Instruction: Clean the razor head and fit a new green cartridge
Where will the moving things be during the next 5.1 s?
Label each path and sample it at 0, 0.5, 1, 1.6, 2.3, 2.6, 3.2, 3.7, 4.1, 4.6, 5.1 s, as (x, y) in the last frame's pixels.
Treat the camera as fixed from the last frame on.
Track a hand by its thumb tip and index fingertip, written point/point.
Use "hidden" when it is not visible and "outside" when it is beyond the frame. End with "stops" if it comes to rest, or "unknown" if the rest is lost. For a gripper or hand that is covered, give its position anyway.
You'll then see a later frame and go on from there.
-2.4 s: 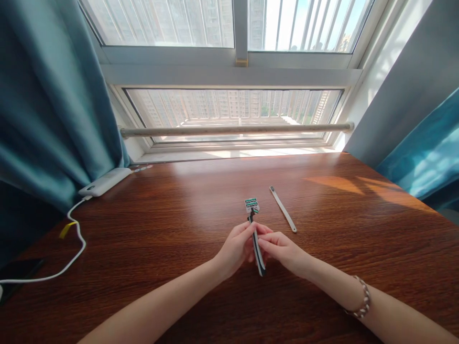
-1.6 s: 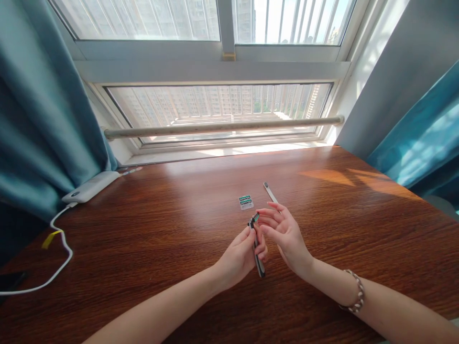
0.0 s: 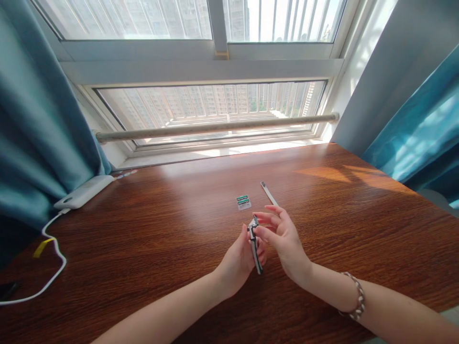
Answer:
grey and black razor handle: (255, 249) (246, 244) (243, 236) (243, 236) (237, 237) (238, 237) (234, 234) (234, 231) (227, 214) (238, 218) (241, 221)
white toothbrush: (273, 201) (273, 201) (273, 201) (273, 201) (273, 201) (273, 201) (273, 201) (270, 202) (274, 189) (272, 216) (270, 213)
left hand: (247, 225)/(262, 243) (245, 224)/(253, 244) (244, 225)/(247, 242) (244, 224)/(244, 243) (250, 224)/(248, 227) (253, 227)/(249, 229) (233, 211)/(245, 221) (238, 213)/(242, 222) (236, 212)/(241, 211) (236, 222)/(240, 226) (238, 226)/(241, 231)
right hand: (259, 227)/(267, 209) (261, 225)/(265, 206) (259, 236)/(265, 204) (260, 231)/(266, 203) (257, 234)/(267, 201) (257, 237)/(265, 205) (257, 229)/(262, 201) (267, 212)/(266, 207) (284, 200)/(281, 203) (288, 228)/(281, 230) (287, 227)/(282, 230)

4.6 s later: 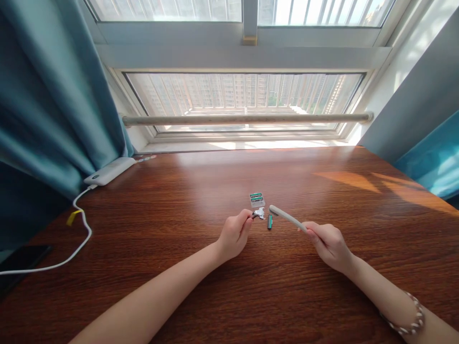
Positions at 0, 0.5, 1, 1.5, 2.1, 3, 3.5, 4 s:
white toothbrush: (293, 221) (291, 217) (289, 218) (288, 220) (291, 216) (289, 217) (290, 215) (280, 221)

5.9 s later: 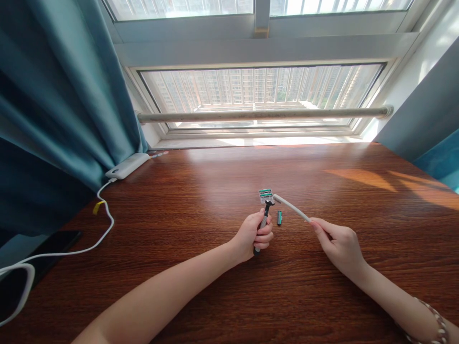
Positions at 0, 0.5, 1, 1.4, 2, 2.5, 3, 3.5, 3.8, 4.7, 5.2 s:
grey and black razor handle: (263, 225) (262, 225) (264, 225) (264, 212) (264, 210) (263, 210) (260, 220) (258, 220) (258, 220) (260, 220) (262, 224)
right hand: (313, 226)/(307, 223) (314, 226)/(307, 223) (313, 227)/(306, 222) (321, 228)/(312, 220) (321, 232)/(310, 224) (319, 230)/(311, 223) (314, 227)/(307, 220) (311, 228)/(306, 223) (311, 227)/(307, 223) (314, 225)/(310, 222) (315, 224)/(311, 221)

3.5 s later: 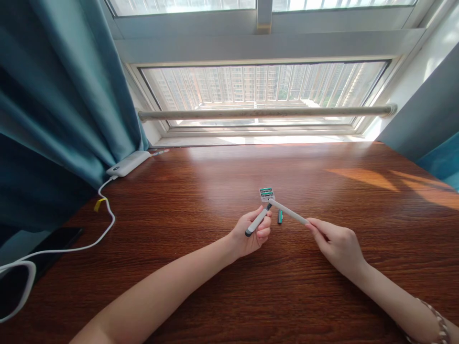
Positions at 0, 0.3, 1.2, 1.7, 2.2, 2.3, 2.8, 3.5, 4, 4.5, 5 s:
left hand: (262, 208)/(269, 215) (262, 208)/(268, 215) (264, 207)/(267, 215) (267, 210)/(270, 218) (268, 212)/(272, 220) (269, 212)/(273, 220) (268, 211)/(273, 219) (270, 213)/(273, 219) (267, 210)/(277, 219) (266, 212)/(279, 218) (267, 212)/(275, 221)

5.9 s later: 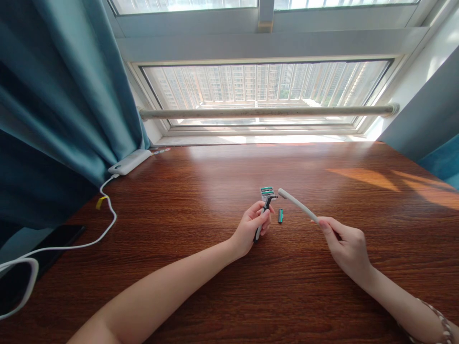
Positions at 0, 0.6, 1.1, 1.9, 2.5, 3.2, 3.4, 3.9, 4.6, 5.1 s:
grey and black razor handle: (262, 217) (263, 211) (265, 209) (265, 208) (263, 207) (260, 210) (260, 208) (254, 210) stops
green and black razor cartridge: (280, 216) (280, 216) (280, 216) (280, 216) (280, 216) (280, 216) (280, 216) (280, 216) (285, 214) (270, 203)
white toothbrush: (302, 206) (304, 206) (302, 207) (308, 202) (308, 202) (309, 199) (308, 200) (311, 197) (313, 195) (299, 213)
left hand: (270, 211)/(272, 214) (272, 212)/(272, 212) (274, 213)/(276, 210) (271, 213)/(275, 208) (269, 211)/(272, 207) (267, 213)/(266, 212) (266, 212)/(265, 210) (281, 225)/(284, 206) (286, 225)/(289, 211) (271, 212)/(267, 201)
right hand: (322, 227)/(315, 224) (321, 226)/(311, 226) (322, 225)/(314, 224) (328, 223)/(323, 218) (327, 220)/(325, 217) (327, 214)/(324, 212) (326, 213)/(322, 213) (331, 211)/(323, 212) (334, 208)/(326, 210) (321, 223)/(315, 223)

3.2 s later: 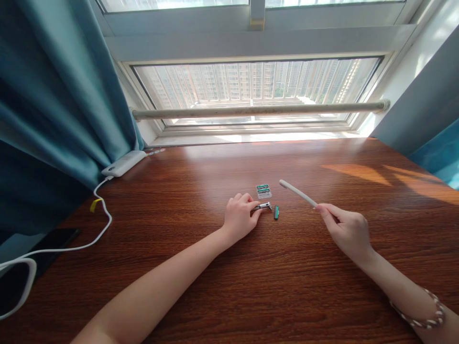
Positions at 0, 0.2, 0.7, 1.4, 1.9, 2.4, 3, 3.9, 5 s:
green and black razor cartridge: (276, 213) (276, 213) (276, 213) (280, 211) (265, 200) (268, 209) (269, 210) (272, 210) (268, 212)
white toothbrush: (303, 195) (302, 196) (305, 193) (307, 191) (293, 209) (291, 218) (291, 221) (293, 211) (288, 213)
left hand: (262, 210)/(262, 209) (261, 209)/(261, 207) (276, 221)/(279, 202) (281, 221)/(284, 207) (266, 209)/(262, 198) (269, 219)/(267, 204) (269, 219)/(268, 203) (265, 205)/(280, 220) (263, 203)/(276, 218)
right hand: (320, 208)/(317, 207) (319, 208)/(316, 208) (323, 205)/(317, 207) (326, 202)/(319, 205) (314, 218)/(308, 218) (310, 220)/(307, 221) (311, 222)/(308, 221) (311, 222)/(309, 220) (306, 223)/(304, 222)

